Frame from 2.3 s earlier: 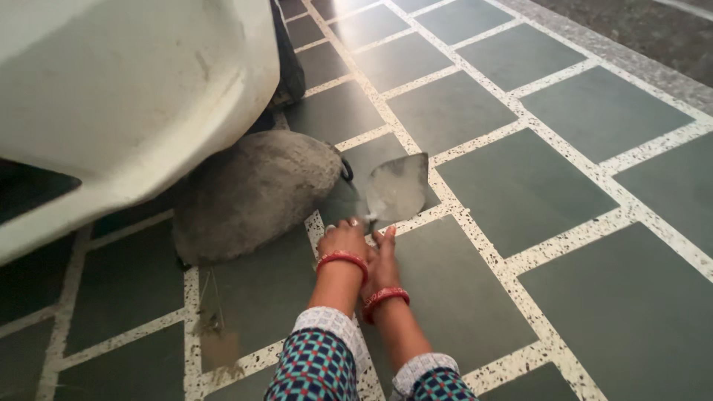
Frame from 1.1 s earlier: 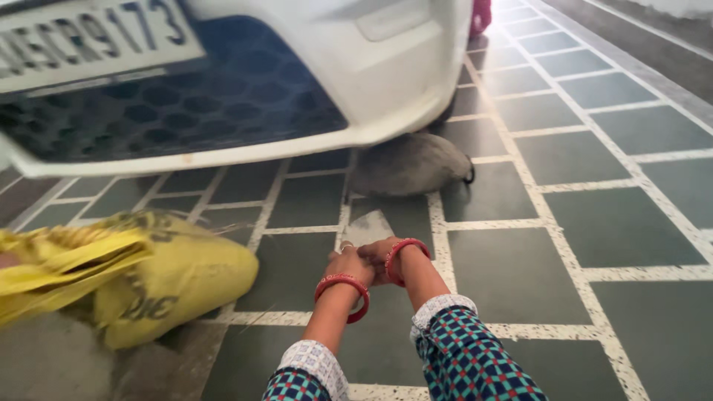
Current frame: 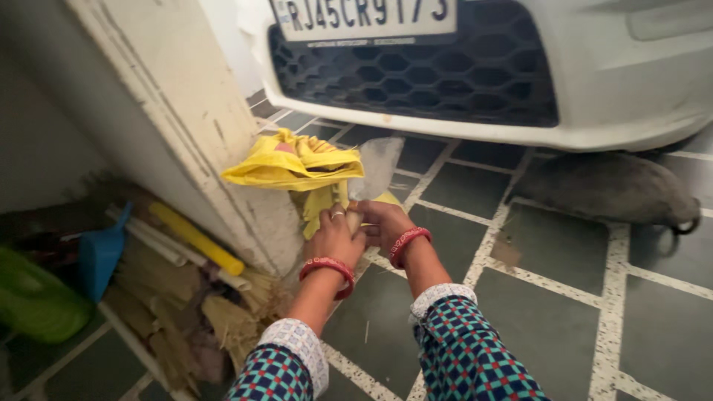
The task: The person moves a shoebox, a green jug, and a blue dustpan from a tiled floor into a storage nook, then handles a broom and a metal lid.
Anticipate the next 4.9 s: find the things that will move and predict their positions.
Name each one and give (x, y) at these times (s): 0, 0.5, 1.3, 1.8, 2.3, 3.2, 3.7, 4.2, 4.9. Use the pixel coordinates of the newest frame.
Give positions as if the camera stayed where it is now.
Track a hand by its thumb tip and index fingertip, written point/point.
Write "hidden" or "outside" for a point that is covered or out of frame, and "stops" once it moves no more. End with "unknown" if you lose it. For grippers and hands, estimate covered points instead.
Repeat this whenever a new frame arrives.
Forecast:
metal trowel with wooden handle: (372, 178) (326, 203) (251, 209) (82, 268) (50, 301) (44, 285) (35, 325) (45, 325) (45, 325)
left hand: (360, 232)/(340, 208) (320, 255)/(303, 221) (193, 302)/(172, 264) (29, 357)/(23, 353) (20, 339)/(68, 344) outside outside (8, 319)/(38, 305) (195, 291)/(216, 291)
right hand: (358, 203)/(352, 207) (325, 207)/(323, 216) (185, 259)/(206, 259) (6, 361)/(38, 346) outside/(17, 389) (16, 356)/(34, 345) outside/(4, 367) (54, 342)/(24, 336) (194, 330)/(196, 318)

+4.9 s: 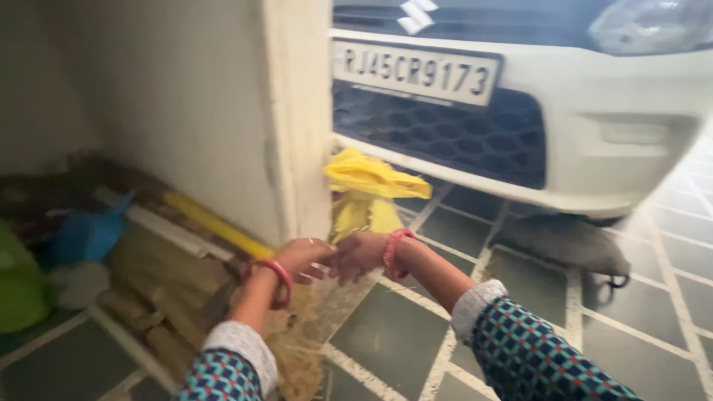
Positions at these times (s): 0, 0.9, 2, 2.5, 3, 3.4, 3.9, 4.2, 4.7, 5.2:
round gray metal pan with handles: (560, 245) (560, 245) (560, 245) (554, 255) (559, 282) (571, 262) (542, 281) (503, 283) (347, 253) outside
left hand: (333, 247)/(335, 253) (561, 251)/(539, 249) (526, 259)/(515, 260) (514, 262)/(518, 274) (513, 276)/(515, 286) (554, 242)/(545, 246) (535, 234)/(533, 239) (486, 219)/(484, 225) (271, 183)/(283, 194) outside
right hand: (341, 271)/(330, 267) (561, 270)/(550, 258) (559, 253)/(554, 252) (566, 280)/(559, 282) (622, 302)/(601, 297) (636, 270)/(639, 268) (614, 260)/(610, 262) (589, 235)/(582, 236) (409, 163)/(402, 174) (18, 173)/(1, 176)

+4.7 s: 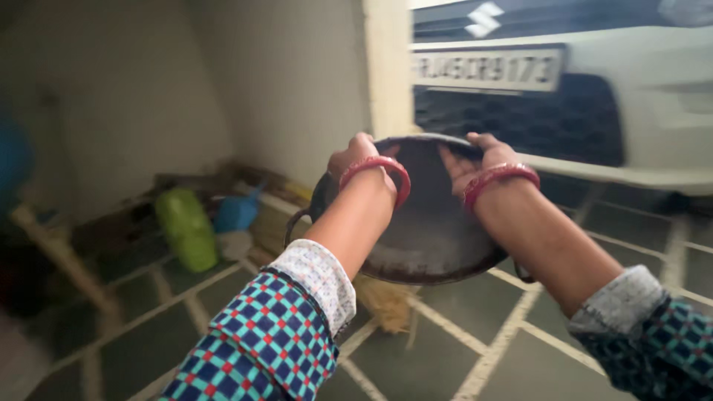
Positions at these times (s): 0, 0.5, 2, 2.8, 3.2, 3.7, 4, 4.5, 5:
round gray metal pan with handles: (418, 208) (202, 240) (73, 303) (114, 297) (112, 292) (123, 301) (120, 300) (116, 295) (124, 286)
left hand: (365, 146)/(372, 156) (107, 191)/(124, 195) (64, 353)/(70, 355) (109, 340)/(107, 361) (115, 326)/(90, 315) (140, 355)/(148, 326) (140, 352)/(148, 321) (136, 337)/(153, 310) (127, 313)/(136, 287)
right hand: (468, 136)/(464, 147) (229, 149)/(219, 152) (133, 303)/(140, 304) (178, 298)/(194, 305) (167, 309)/(195, 312) (194, 276)/(199, 284) (191, 274)/(206, 274) (167, 283)/(186, 264) (163, 289)/(149, 271)

